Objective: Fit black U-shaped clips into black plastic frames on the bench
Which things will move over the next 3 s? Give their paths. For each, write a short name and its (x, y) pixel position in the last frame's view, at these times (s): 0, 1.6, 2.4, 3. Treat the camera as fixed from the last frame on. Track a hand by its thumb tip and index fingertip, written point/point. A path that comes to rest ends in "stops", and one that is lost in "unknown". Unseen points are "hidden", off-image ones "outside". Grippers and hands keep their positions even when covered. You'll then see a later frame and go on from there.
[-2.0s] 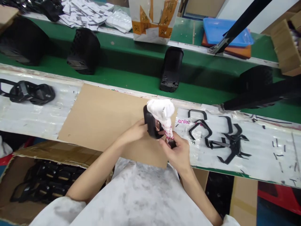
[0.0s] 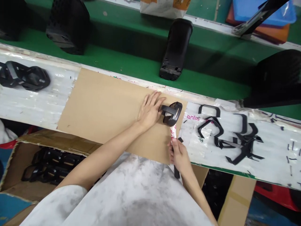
hammer with white-wrapped head: (174, 141) (192, 131) (186, 114) (186, 114)
black plastic frame with handle: (172, 114) (166, 114) (175, 140) (127, 115)
left hand: (159, 109)/(166, 99) (158, 106)/(163, 105) (160, 120)/(163, 130) (115, 117)/(116, 124)
right hand: (177, 138)/(171, 147) (188, 131)/(186, 138) (181, 137)/(183, 119) (175, 130)/(172, 124)

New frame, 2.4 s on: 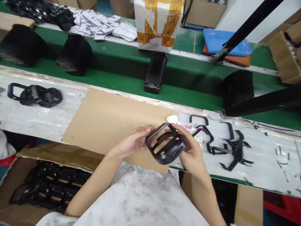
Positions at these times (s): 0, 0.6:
black plastic frame with handle: (166, 144) (127, 125)
left hand: (153, 127)/(157, 136) (117, 127)/(117, 134)
right hand: (172, 141)/(172, 126) (169, 138)/(166, 132)

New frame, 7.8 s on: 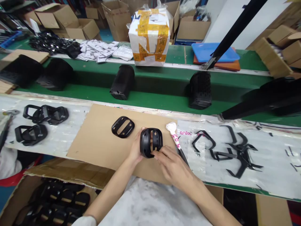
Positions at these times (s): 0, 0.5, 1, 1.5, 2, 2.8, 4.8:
hammer with white-wrapped head: (177, 142) (177, 142) (177, 142) (177, 142) (177, 142) (177, 142) (172, 152)
black plastic frame with handle: (151, 143) (162, 153) (166, 149) (165, 151) (166, 154) (168, 144) (165, 129)
black U-shaped clip: (151, 141) (154, 150) (156, 148) (155, 150) (154, 154) (156, 142) (158, 127)
left hand: (147, 128)/(149, 132) (153, 132)/(155, 139) (156, 138)/(159, 144) (157, 141)/(156, 145) (155, 140)/(154, 152) (158, 148)/(161, 151) (155, 126)/(157, 117)
right hand: (160, 157)/(151, 156) (160, 159)/(170, 135) (161, 156)/(168, 133) (161, 160)/(166, 134) (164, 165)/(164, 137) (163, 153)/(169, 127) (171, 153)/(169, 151)

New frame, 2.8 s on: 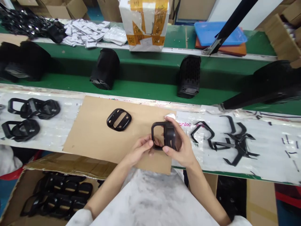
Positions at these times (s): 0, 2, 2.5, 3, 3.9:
hammer with white-wrapped head: (172, 118) (171, 144) (191, 134) (174, 128) hidden
black plastic frame with handle: (166, 136) (164, 121) (156, 115) (154, 128) (164, 123)
black U-shaped clip: (154, 135) (157, 119) (147, 112) (143, 117) (158, 120)
left hand: (156, 140)/(159, 143) (153, 118)/(155, 108) (152, 110)/(156, 111) (160, 125)/(162, 126) (154, 121)/(158, 111)
right hand: (161, 146)/(167, 118) (169, 145)/(167, 143) (177, 141)/(182, 139) (164, 142)/(165, 138) unknown

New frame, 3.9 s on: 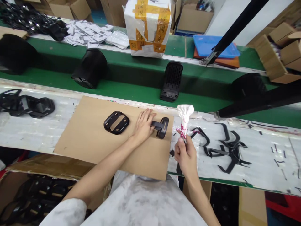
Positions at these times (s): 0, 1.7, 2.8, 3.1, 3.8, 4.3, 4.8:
hammer with white-wrapped head: hidden (171, 136) (162, 138) (160, 139) (173, 140) stops
black plastic frame with handle: (161, 127) (161, 130) outside outside outside outside outside
black plastic frame with handle: (117, 122) (117, 122) (117, 122) (117, 122) (117, 124) (137, 124) (149, 133)
black U-shaped clip: (194, 133) (194, 133) (194, 133) (194, 133) (194, 133) (174, 127) (156, 130)
left hand: (151, 125)/(156, 115) (160, 132)/(163, 122) outside (3, 128)/outside (112, 120)/(112, 116) (133, 118)/(132, 117) (142, 126)/(145, 124)

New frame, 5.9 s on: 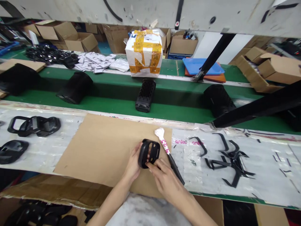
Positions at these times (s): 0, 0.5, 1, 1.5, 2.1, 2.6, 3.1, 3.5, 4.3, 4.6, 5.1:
hammer with white-wrapped head: (168, 153) (168, 153) (168, 153) (168, 153) (168, 153) (168, 153) (168, 153) (169, 152) (161, 152) (157, 154) (163, 149)
black plastic frame with handle: (149, 154) (150, 154) (153, 157) (163, 162) (170, 155) (168, 157) (149, 144) (149, 142) (157, 134) (157, 135) (154, 134)
black U-shaped clip: (150, 153) (151, 154) (146, 152) (151, 162) (156, 152) (154, 154) (144, 141) (144, 139) (152, 132) (152, 133) (149, 131)
left hand: (147, 145)/(146, 146) (148, 147)/(147, 150) (146, 144)/(150, 148) (152, 149)/(152, 157) (154, 156)/(157, 163) (153, 159)/(156, 168) (142, 139)/(146, 137) (142, 139)/(145, 127) (147, 134)/(146, 123) (147, 134)/(146, 122) (146, 132)/(148, 123)
right hand: (154, 171)/(144, 165) (157, 170)/(146, 166) (159, 167)/(164, 144) (158, 172)/(162, 142) (165, 161)/(171, 137) (164, 163)/(168, 137) (155, 159)/(162, 139) (172, 155)/(172, 156) (168, 158)/(166, 162) (168, 158)/(166, 165) (170, 155)/(172, 157)

